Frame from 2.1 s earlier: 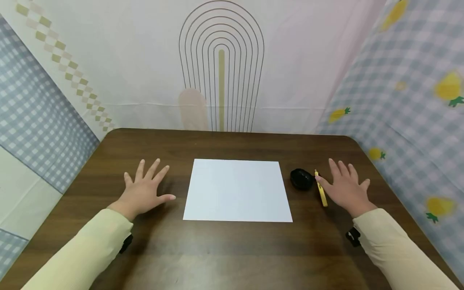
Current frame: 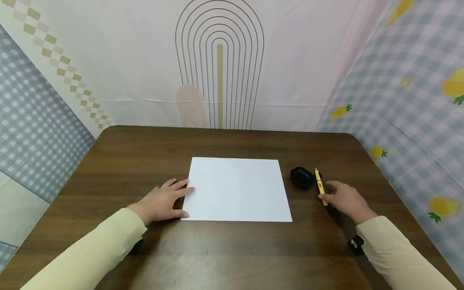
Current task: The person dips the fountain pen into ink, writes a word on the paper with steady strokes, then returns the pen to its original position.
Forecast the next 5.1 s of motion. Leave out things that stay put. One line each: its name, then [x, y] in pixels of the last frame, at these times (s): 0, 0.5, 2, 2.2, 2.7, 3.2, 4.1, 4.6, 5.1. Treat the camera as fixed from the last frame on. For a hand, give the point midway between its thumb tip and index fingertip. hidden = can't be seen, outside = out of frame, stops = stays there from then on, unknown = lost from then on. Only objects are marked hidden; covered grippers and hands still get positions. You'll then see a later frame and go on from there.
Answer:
yellow fountain pen: [320, 187] [321, 187] [324, 176] [323, 175] [323, 176] [321, 177] stops
right hand: [325, 190] [324, 192] [330, 183] [331, 182] [332, 182] [331, 183] [327, 184] [325, 181] [322, 178]

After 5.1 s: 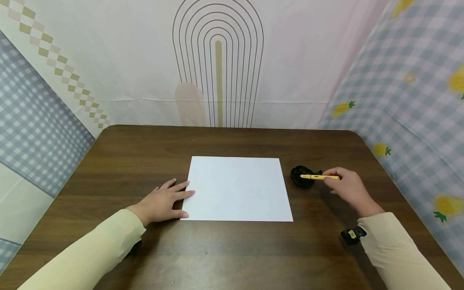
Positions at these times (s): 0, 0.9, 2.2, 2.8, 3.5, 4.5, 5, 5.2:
yellow fountain pen: [320, 177] [319, 176] [315, 164] [302, 159] [283, 158] [258, 162] [246, 165] [242, 166]
right hand: [324, 177] [321, 176] [316, 163] [304, 158] [285, 158] [260, 161] [248, 164] [244, 166]

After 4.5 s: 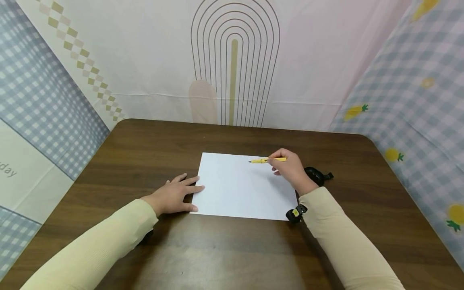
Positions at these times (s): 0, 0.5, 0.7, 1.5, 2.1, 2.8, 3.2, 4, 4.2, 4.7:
yellow fountain pen: [268, 160] [256, 164] [252, 165] [250, 166] [250, 165] [253, 165] [256, 165] [265, 165] [267, 165] [273, 166]
right hand: [270, 160] [258, 162] [254, 164] [252, 165] [252, 165] [257, 165] [261, 165] [269, 165] [271, 165] [277, 165]

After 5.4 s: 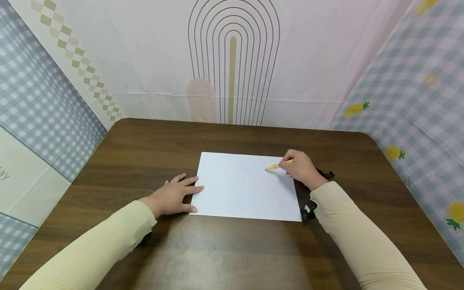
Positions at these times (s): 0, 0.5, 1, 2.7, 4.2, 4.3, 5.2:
yellow fountain pen: [279, 165] [282, 165] [275, 161] [265, 157] [266, 165] [266, 165] [266, 170]
right hand: [283, 165] [286, 165] [278, 161] [269, 158] [270, 164] [270, 165] [271, 169]

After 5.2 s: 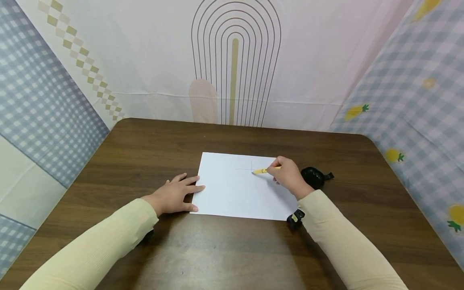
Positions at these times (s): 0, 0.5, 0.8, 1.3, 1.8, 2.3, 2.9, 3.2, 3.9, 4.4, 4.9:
yellow fountain pen: [266, 170] [267, 172] [267, 175] [266, 178] [265, 181] [264, 184] [263, 187] [262, 189] [262, 187] [269, 178] [268, 174]
right hand: [271, 170] [272, 173] [272, 174] [271, 178] [270, 181] [269, 183] [268, 187] [267, 188] [267, 186] [272, 177] [272, 173]

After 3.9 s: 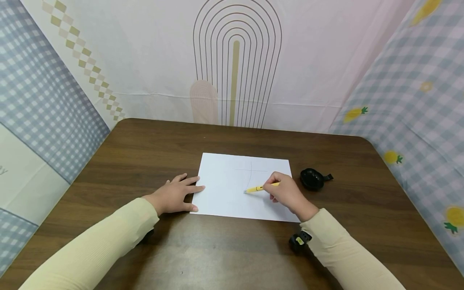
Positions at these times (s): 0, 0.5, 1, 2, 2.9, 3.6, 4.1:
yellow fountain pen: [262, 188] [268, 179] [268, 175] [268, 170] [269, 172] [272, 177] [275, 181]
right hand: [267, 186] [272, 178] [272, 174] [271, 170] [273, 173] [277, 177] [280, 181]

